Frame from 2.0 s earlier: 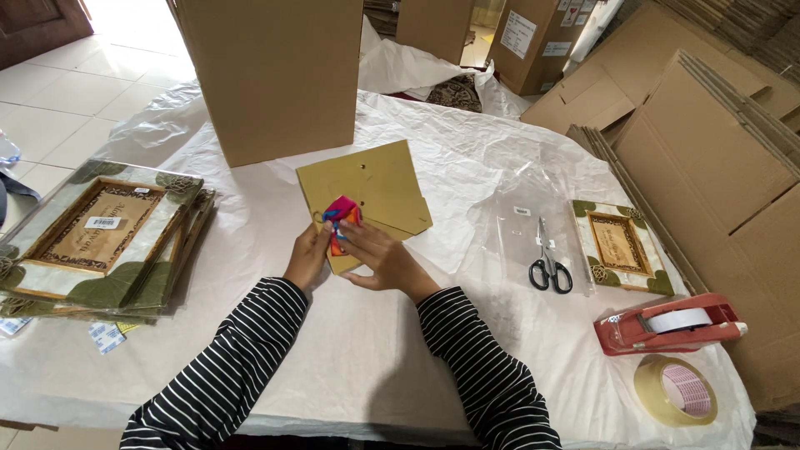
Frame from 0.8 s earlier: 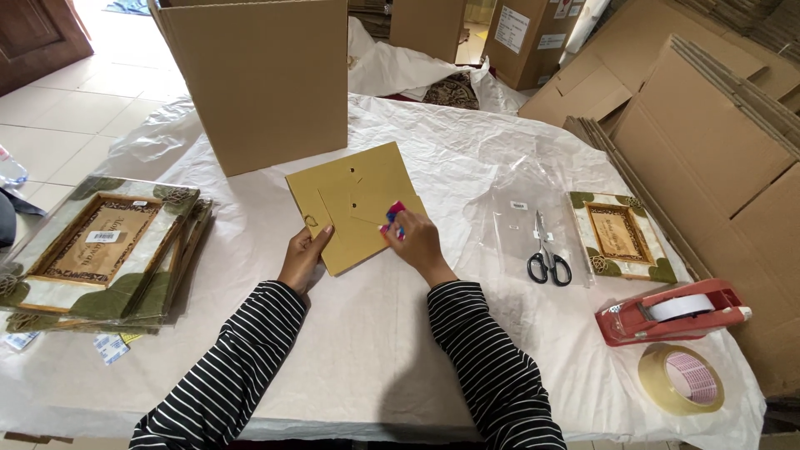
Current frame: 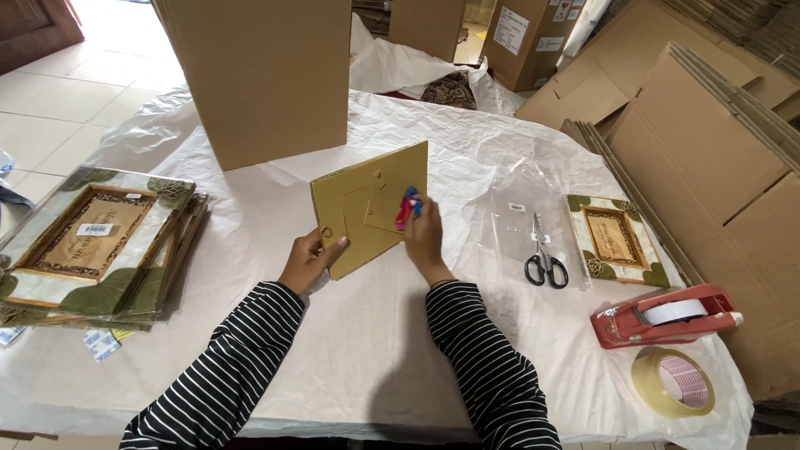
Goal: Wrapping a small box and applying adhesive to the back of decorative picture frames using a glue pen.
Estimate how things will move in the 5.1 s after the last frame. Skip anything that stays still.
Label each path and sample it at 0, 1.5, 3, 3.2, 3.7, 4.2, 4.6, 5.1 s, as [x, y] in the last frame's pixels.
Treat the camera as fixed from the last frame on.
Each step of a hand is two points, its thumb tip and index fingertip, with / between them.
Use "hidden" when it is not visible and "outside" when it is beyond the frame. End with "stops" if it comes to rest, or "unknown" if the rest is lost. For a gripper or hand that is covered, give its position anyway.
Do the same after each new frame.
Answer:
green and white picture frame: [371, 209] [398, 220] [403, 224] [402, 221] [407, 236] [403, 229] [384, 225] [361, 214]
multicolored cloth: [409, 207] [390, 205] [470, 181] [464, 181] [482, 196] [490, 202] [464, 211] [432, 210]
left hand: [349, 237]/[346, 237] [359, 258]/[360, 257] [362, 260]/[359, 258] [362, 256]/[361, 255] [361, 275]/[357, 231] [336, 265]/[347, 219] [312, 229]/[326, 217] [312, 219]/[304, 202]
right hand: [413, 211]/[414, 200] [389, 203]/[382, 193] [480, 169]/[471, 171] [478, 168]/[466, 171] [507, 188]/[486, 193] [523, 192]/[495, 200] [497, 197]/[472, 205] [431, 187]/[432, 209]

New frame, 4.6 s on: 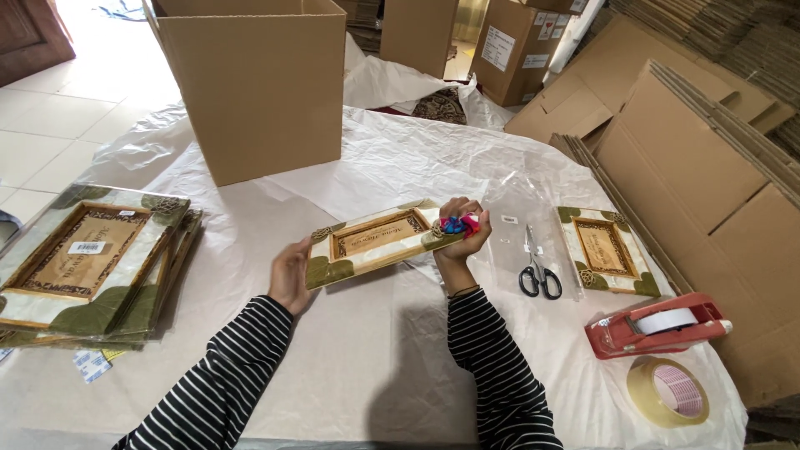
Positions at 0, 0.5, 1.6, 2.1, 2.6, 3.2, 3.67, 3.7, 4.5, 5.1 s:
green and white picture frame: [380, 240] [357, 230] [372, 249] [381, 256] [382, 256] [380, 260] stops
multicolored cloth: [459, 225] [428, 225] hidden hidden [373, 386] [339, 242] [333, 301] [336, 302] [378, 259] [385, 282]
left hand: [308, 245]/[322, 232] [308, 235]/[299, 218] [326, 252]/[309, 213] [334, 259]/[318, 218] [329, 254]/[319, 222] [320, 247]/[318, 229] [343, 256]/[311, 230] stops
right hand: [491, 211]/[466, 220] [426, 202]/[427, 224] unknown

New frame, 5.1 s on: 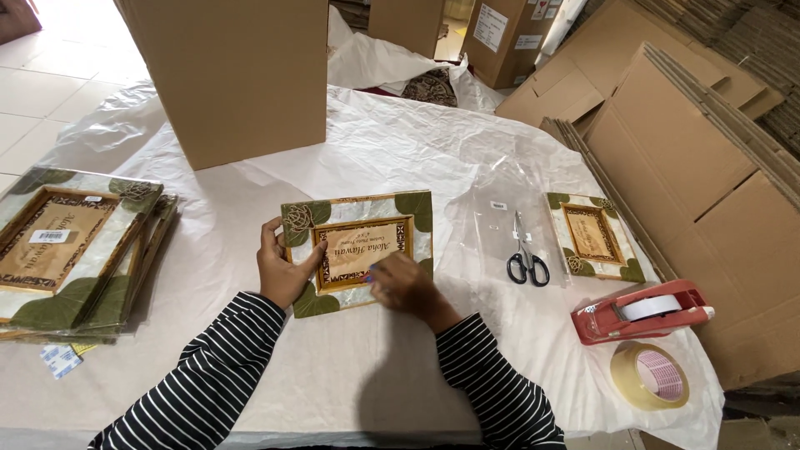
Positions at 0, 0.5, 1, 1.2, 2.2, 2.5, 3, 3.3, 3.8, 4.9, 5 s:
green and white picture frame: [360, 251] [360, 252] [361, 253] [362, 253] [361, 255] [367, 256] [391, 276] [383, 275] [378, 290] stops
multicolored cloth: [371, 275] [376, 287] [424, 238] [444, 230] [402, 225] [426, 219] [380, 274] [429, 222] [358, 288] [406, 232] [398, 241]
left hand: [326, 247]/[292, 220] [326, 247]/[291, 220] [327, 248]/[291, 220] [326, 248]/[292, 220] [321, 245]/[290, 220] [326, 249]/[296, 224] [350, 300]/[353, 288] [343, 292]/[334, 267] [362, 358]/[356, 327] [365, 369]/[343, 330] [366, 368]/[342, 329]
right hand: [375, 280]/[371, 277] [383, 286]/[379, 284] [431, 244]/[428, 244] [440, 235]/[439, 229] [398, 247]/[386, 237] [427, 234]/[425, 218] [385, 297]/[375, 286] [440, 236]/[431, 226] [364, 316]/[356, 304] [410, 252]/[407, 230] [404, 257]/[397, 234]

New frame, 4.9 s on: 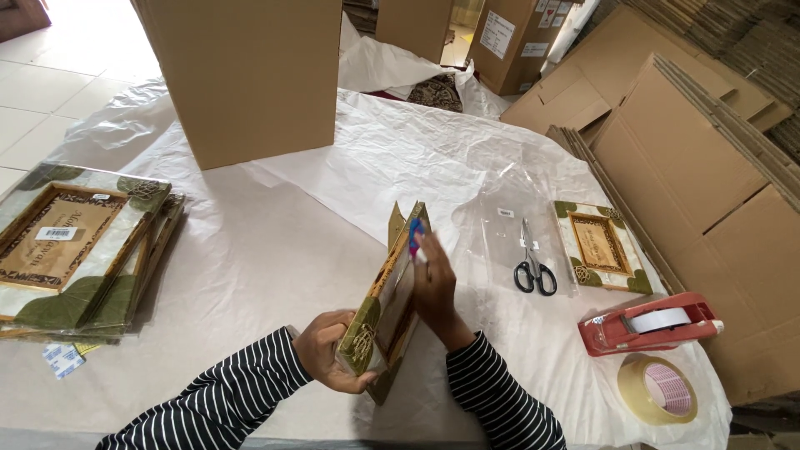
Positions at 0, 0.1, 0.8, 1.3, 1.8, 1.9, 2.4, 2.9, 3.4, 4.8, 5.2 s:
multicolored cloth: [415, 238] [407, 246] [415, 237] [374, 288] [397, 254] [377, 281] [418, 234] [371, 305] [407, 244] [362, 316] [411, 241]
right hand: [419, 258]/[416, 235] [413, 263]/[406, 239] [420, 254]/[417, 229] [379, 296]/[372, 292] [396, 268]/[393, 256] [380, 298]/[378, 299] [426, 249]/[419, 222] [367, 326]/[367, 321] [412, 262]/[411, 234] [366, 325]/[358, 321] [404, 262]/[410, 227]

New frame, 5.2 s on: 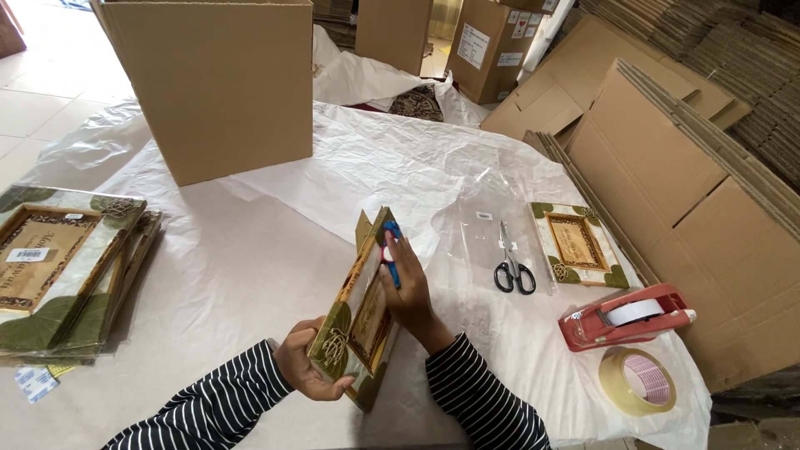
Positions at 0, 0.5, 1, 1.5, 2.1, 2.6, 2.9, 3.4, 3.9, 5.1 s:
multicolored cloth: [390, 247] [344, 323] [380, 259] [393, 254] [393, 254] [368, 288] [338, 316] [386, 258] [375, 266] [355, 274]
right hand: [383, 268]/[388, 234] [353, 374]/[351, 346] [372, 305]/[379, 246] [380, 278]/[391, 238] [383, 275]/[392, 237] [357, 335]/[361, 273] [346, 394]/[334, 331] [383, 277]/[383, 249] [377, 290]/[379, 277] [358, 283]/[353, 275]

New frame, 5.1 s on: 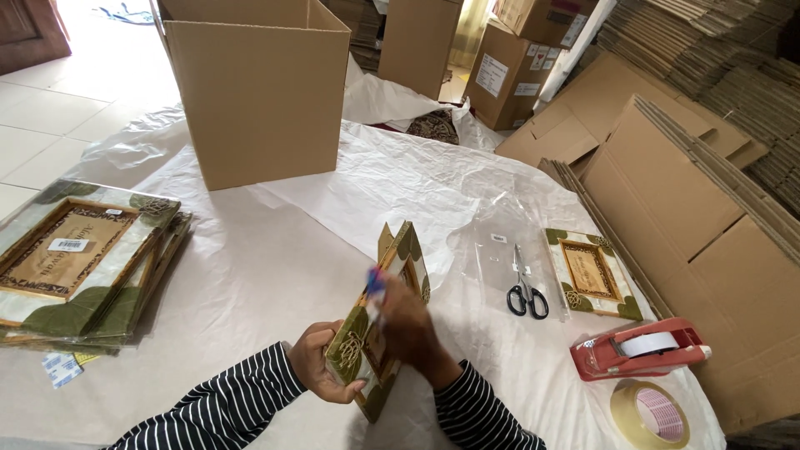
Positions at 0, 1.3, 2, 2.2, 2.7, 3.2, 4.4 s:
green and white picture frame: [381, 318] [365, 302] [363, 300] [361, 299] [363, 299] [361, 299] [347, 295]
multicolored cloth: [375, 283] [348, 299] [344, 312] [365, 293] [347, 313] [387, 274] [348, 312]
left hand: [362, 380]/[337, 342] [334, 330]/[311, 297] [322, 320]/[306, 293] [319, 314]/[302, 287] [323, 324]/[305, 297] [324, 317]/[307, 291] [299, 290]/[288, 258]
right hand: [378, 292]/[373, 283] [357, 338]/[343, 312] [338, 375]/[338, 309] [358, 329]/[365, 279] [333, 374]/[341, 308] [370, 311]/[385, 266] [350, 358]/[344, 306]

